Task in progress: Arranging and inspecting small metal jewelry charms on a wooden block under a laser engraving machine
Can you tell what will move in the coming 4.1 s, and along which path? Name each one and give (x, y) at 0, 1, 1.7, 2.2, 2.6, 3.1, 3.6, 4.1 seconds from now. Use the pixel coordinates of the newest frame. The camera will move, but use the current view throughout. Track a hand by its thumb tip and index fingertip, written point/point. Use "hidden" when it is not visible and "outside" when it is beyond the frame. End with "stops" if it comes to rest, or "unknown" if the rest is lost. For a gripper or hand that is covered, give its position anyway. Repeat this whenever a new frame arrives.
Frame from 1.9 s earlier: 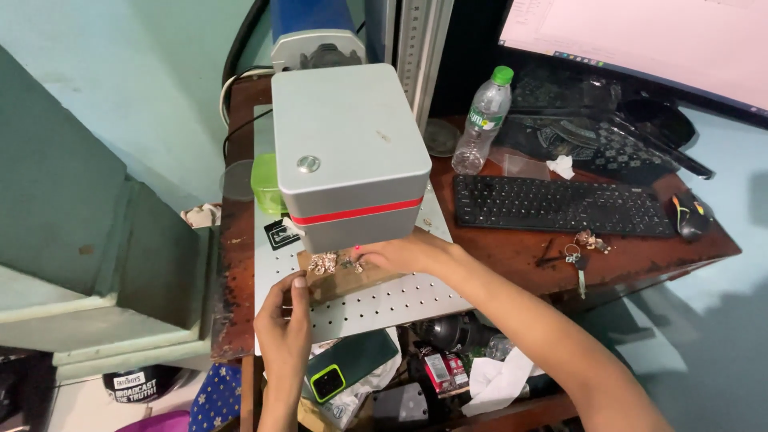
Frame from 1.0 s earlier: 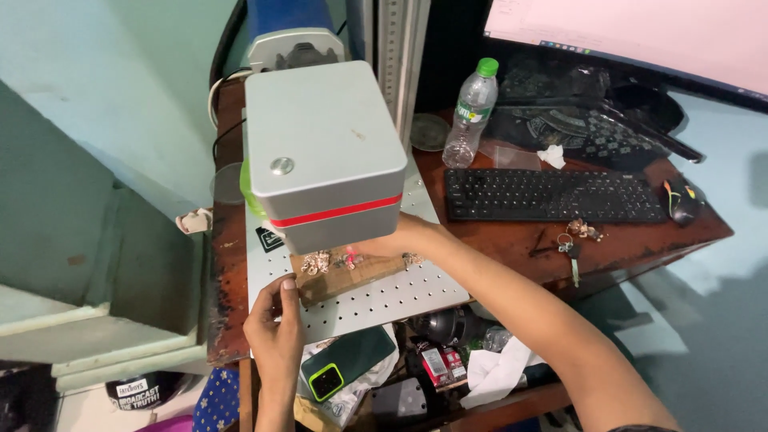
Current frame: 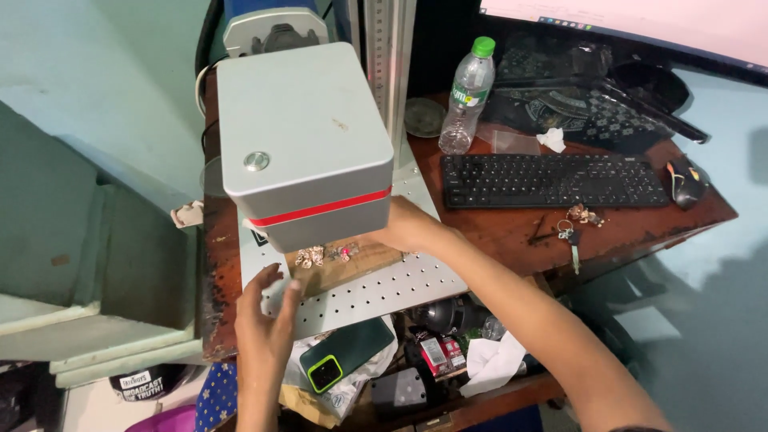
left hand: (297, 282)/(277, 269) (317, 301)/(287, 271) stops
right hand: (360, 229)/(380, 224) (405, 265)/(396, 236) (406, 265)/(399, 235) (402, 255)/(402, 224) (443, 162)/(451, 143) unknown

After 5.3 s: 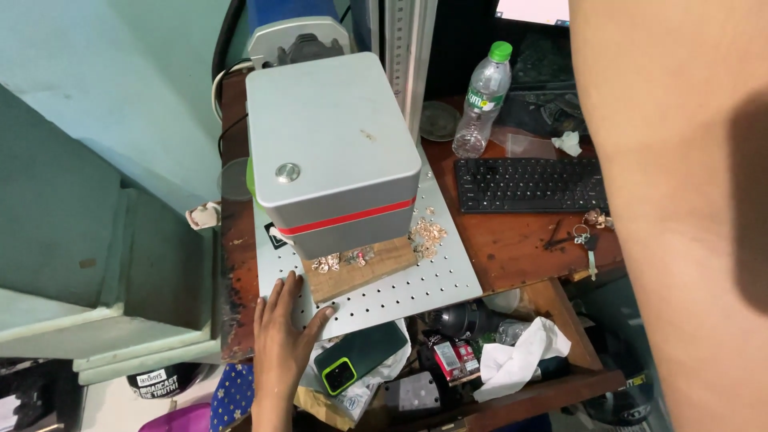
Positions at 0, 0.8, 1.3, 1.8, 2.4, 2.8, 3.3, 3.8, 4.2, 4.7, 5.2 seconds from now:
small rose-gold metal charm: (360, 258) (360, 258) (360, 258) (360, 257) (408, 347) (420, 400) (420, 418) (423, 264) hidden hidden hidden
left hand: (332, 308)/(294, 273) (332, 312)/(291, 272) (316, 311)/(286, 277) (310, 307)/(288, 279) (402, 365)/(406, 348) (411, 401)/(418, 392) (412, 411)/(426, 408) (331, 313)/(345, 313) (298, 256)/(295, 251) (287, 251)/(293, 245) (345, 273)/(339, 259)

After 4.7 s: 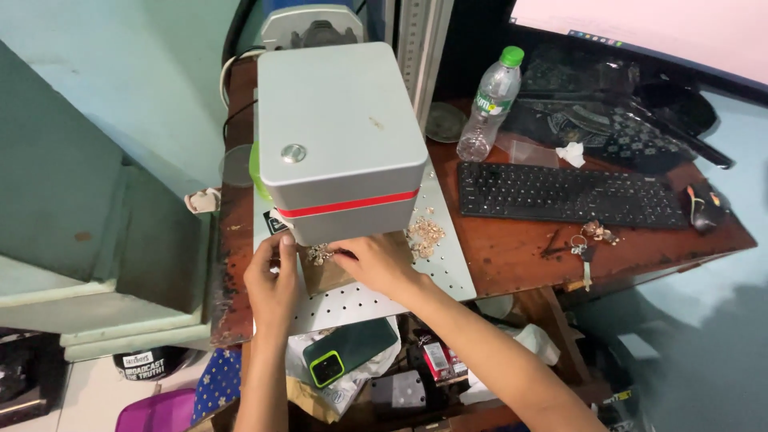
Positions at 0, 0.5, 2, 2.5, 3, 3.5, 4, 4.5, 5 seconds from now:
wooden block: (338, 269) (338, 269) (338, 269) (338, 269) (338, 269) (338, 269) (362, 255) (354, 261) (351, 267)
small rose-gold metal charm: (330, 253) (340, 255) (360, 255) stops
left hand: (285, 239)/(292, 233) (341, 265)/(336, 250) (336, 261)/(341, 258) (361, 275)/(359, 263) (363, 275)/(359, 259) (346, 272)/(340, 263) (328, 301)/(294, 260) (311, 295)/(287, 268) (312, 294)/(290, 266)
right hand: (335, 257)/(330, 248) (335, 258)/(344, 252) (365, 244)/(358, 243) (367, 236)/(364, 230) (353, 246)/(351, 233) (351, 240)/(348, 230) (397, 275)/(392, 219) (400, 280)/(400, 247) (357, 236)/(373, 246)

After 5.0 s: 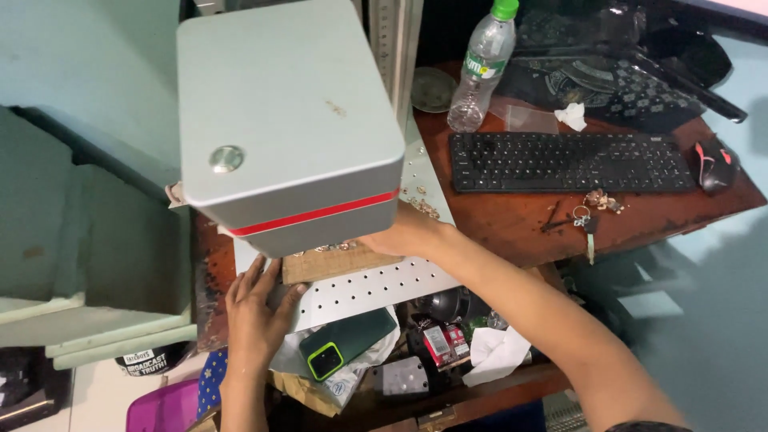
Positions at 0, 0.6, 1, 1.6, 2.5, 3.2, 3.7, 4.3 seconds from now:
left hand: (301, 289)/(276, 260) (303, 290)/(278, 256) (303, 289)/(277, 254) (305, 290)/(276, 253) (316, 299)/(281, 255) (325, 302)/(286, 261) (325, 307)/(283, 266) (326, 310)/(279, 264)
right hand: (344, 226)/(361, 236) (335, 230)/(360, 226) (342, 238)/(362, 236) (382, 281)/(389, 226) (396, 257)/(395, 219) (399, 249)/(395, 219) stops

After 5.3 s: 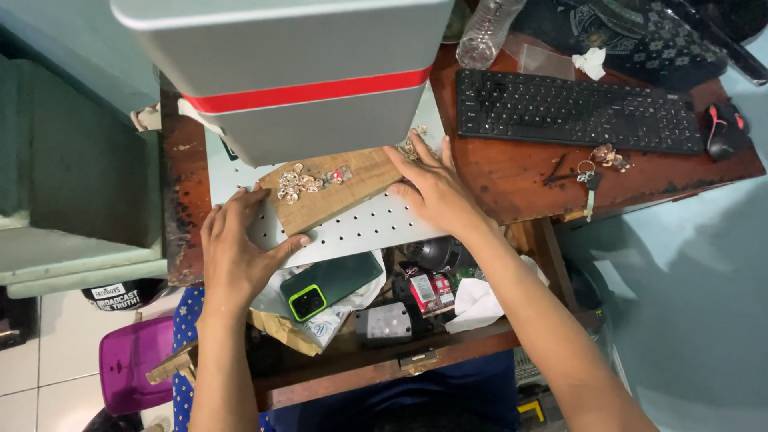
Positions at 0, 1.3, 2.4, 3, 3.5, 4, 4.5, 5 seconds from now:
wooden block: (332, 188) (306, 190) (319, 190) (323, 174) stops
small rose-gold metal charm: (336, 176) (336, 176) (336, 176) (334, 174) (335, 171) (403, 155) hidden hidden
small rose-gold metal charm: hidden hidden hidden hidden hidden hidden (314, 182) (341, 169)
left hand: (310, 247)/(260, 196) (315, 247)/(267, 198) (312, 247)/(264, 200) (300, 242)/(250, 187) (292, 236)/(250, 187) (287, 231)/(255, 190) (281, 229)/(252, 189) (350, 189)/(341, 167)
right hand: (388, 189)/(384, 148) (394, 189)/(392, 153) (390, 187)/(387, 150) (340, 182)/(345, 171) (340, 175)/(346, 178) (391, 164)/(393, 159) (324, 178)/(316, 176) (345, 175)/(339, 174)

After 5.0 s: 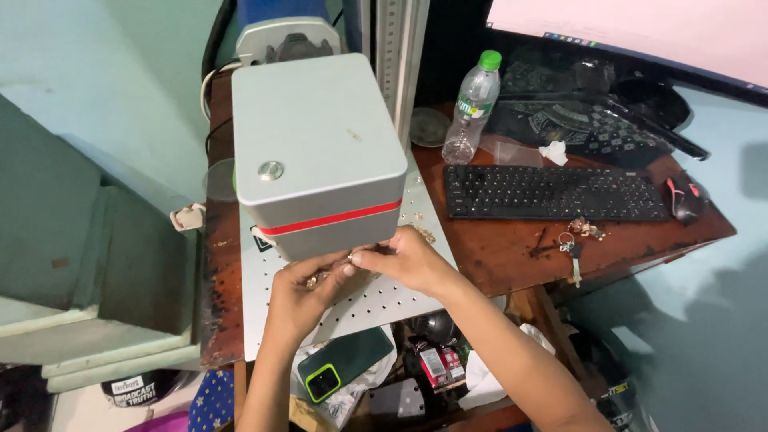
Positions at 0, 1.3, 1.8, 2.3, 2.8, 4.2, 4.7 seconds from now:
small rose-gold metal charm: (352, 256) (347, 278) (351, 265) (347, 260) (344, 258) (346, 265) hidden
left hand: (359, 272)/(352, 254) (340, 275)/(343, 277) (340, 284)/(343, 264) (348, 282)/(345, 262) (347, 284)/(343, 266) (322, 318)/(281, 274) (324, 320)/(283, 277)
right hand: (355, 261)/(350, 260) (359, 275)/(353, 273) (353, 254)/(362, 255) (351, 262)/(364, 258) (369, 232)/(382, 232) (368, 282)/(359, 255) (347, 288)/(343, 268)

